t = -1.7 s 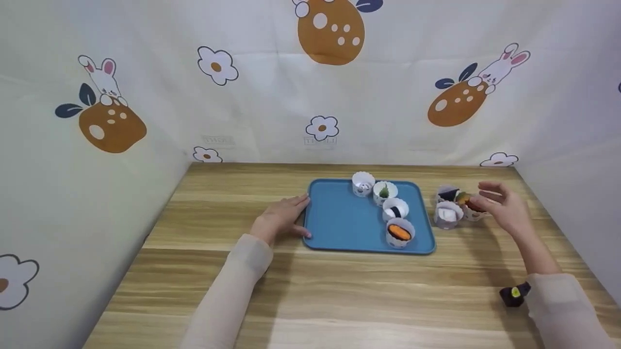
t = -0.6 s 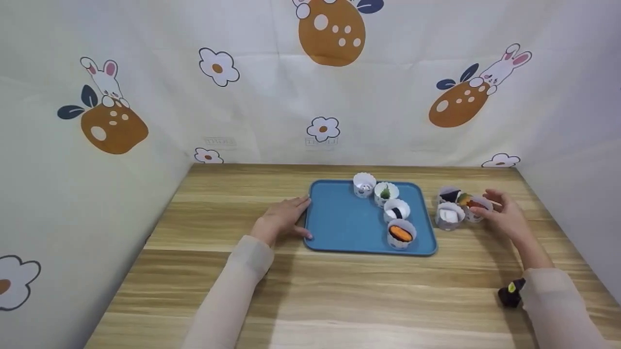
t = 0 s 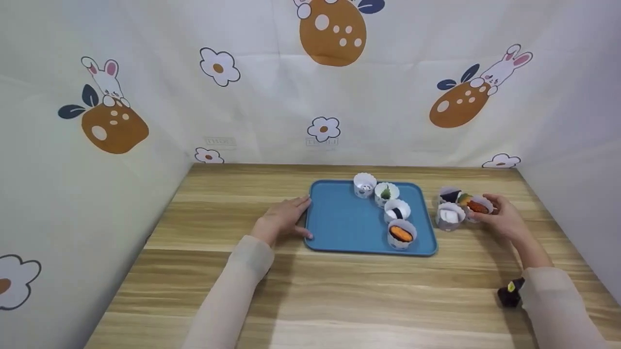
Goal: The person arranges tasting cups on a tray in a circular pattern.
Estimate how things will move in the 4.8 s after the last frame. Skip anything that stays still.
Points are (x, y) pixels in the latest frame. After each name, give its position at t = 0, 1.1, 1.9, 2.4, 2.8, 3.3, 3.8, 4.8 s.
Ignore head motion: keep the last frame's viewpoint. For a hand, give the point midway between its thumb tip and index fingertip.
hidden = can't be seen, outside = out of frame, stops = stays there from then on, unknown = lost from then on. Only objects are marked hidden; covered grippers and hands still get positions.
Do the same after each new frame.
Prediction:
paper cup with red roe sushi: (478, 209) (480, 211) (490, 209) (494, 204) (492, 202) (483, 200) (469, 198) (441, 197)
right hand: (474, 206) (476, 210) (489, 208) (492, 203) (488, 201) (478, 199) (465, 197) (437, 196)

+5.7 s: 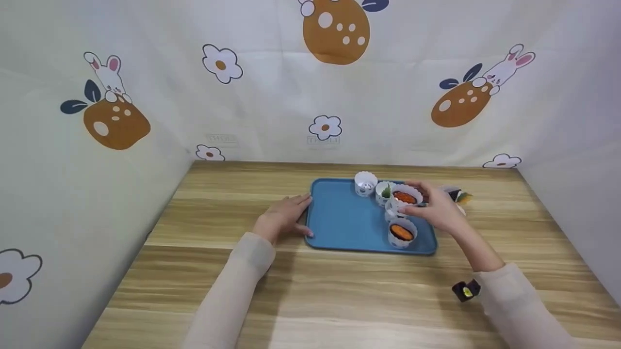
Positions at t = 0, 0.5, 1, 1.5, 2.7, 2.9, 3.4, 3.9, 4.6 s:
paper cup with red roe sushi: (406, 200) (391, 205) (379, 212) (369, 220) (370, 234) stops
right hand: (399, 198) (385, 204) (373, 213) (360, 220) (363, 234) (363, 233) (366, 230) (372, 224) (399, 208)

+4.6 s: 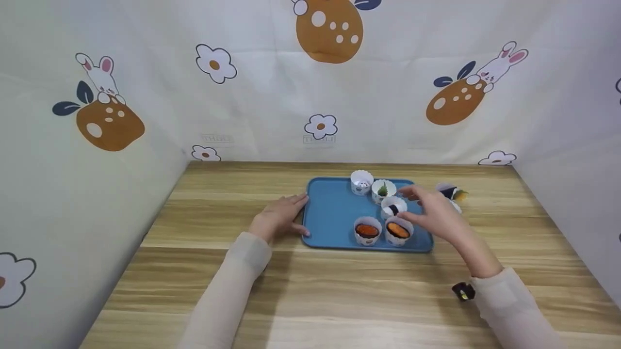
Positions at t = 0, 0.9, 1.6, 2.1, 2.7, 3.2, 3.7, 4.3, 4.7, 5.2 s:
paper cup with white sushi: (454, 207) (454, 207) (454, 207) (454, 207) (454, 207) (445, 214) stops
right hand: (395, 206) (435, 189) (452, 190) (465, 193) (459, 203) (447, 214) (442, 215) stops

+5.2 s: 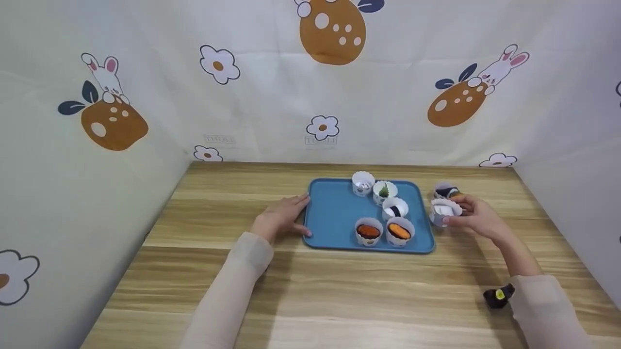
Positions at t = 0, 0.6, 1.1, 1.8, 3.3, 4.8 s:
paper cup with white sushi: (444, 213) (439, 207) (423, 204) (390, 203) (346, 215) (347, 218)
right hand: (442, 214) (437, 209) (419, 205) (385, 202) (341, 216) (356, 203)

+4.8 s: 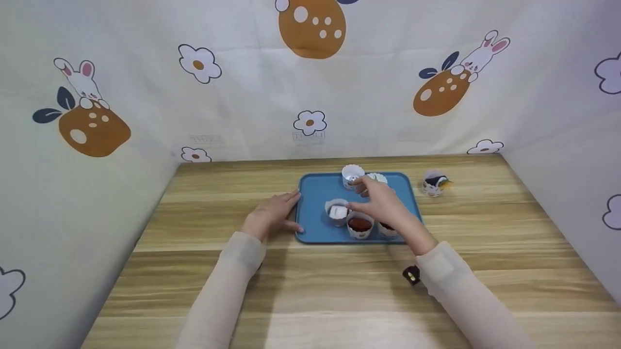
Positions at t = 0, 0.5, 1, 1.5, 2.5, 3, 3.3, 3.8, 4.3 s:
right hand: (346, 197) (368, 181) (390, 171) (409, 164) (437, 160) (441, 161) (438, 166) (435, 175) (434, 182)

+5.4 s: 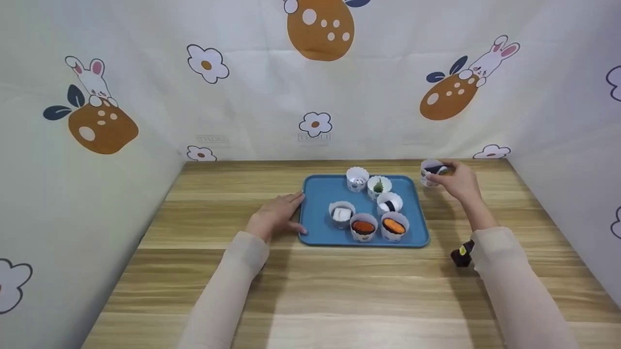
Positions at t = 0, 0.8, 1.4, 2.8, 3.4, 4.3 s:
paper cup with seaweed hand roll: (433, 173) (405, 167) (378, 167) (336, 185) (336, 191) (337, 191)
right hand: (431, 172) (403, 165) (376, 166) (331, 184) (332, 192) (359, 176)

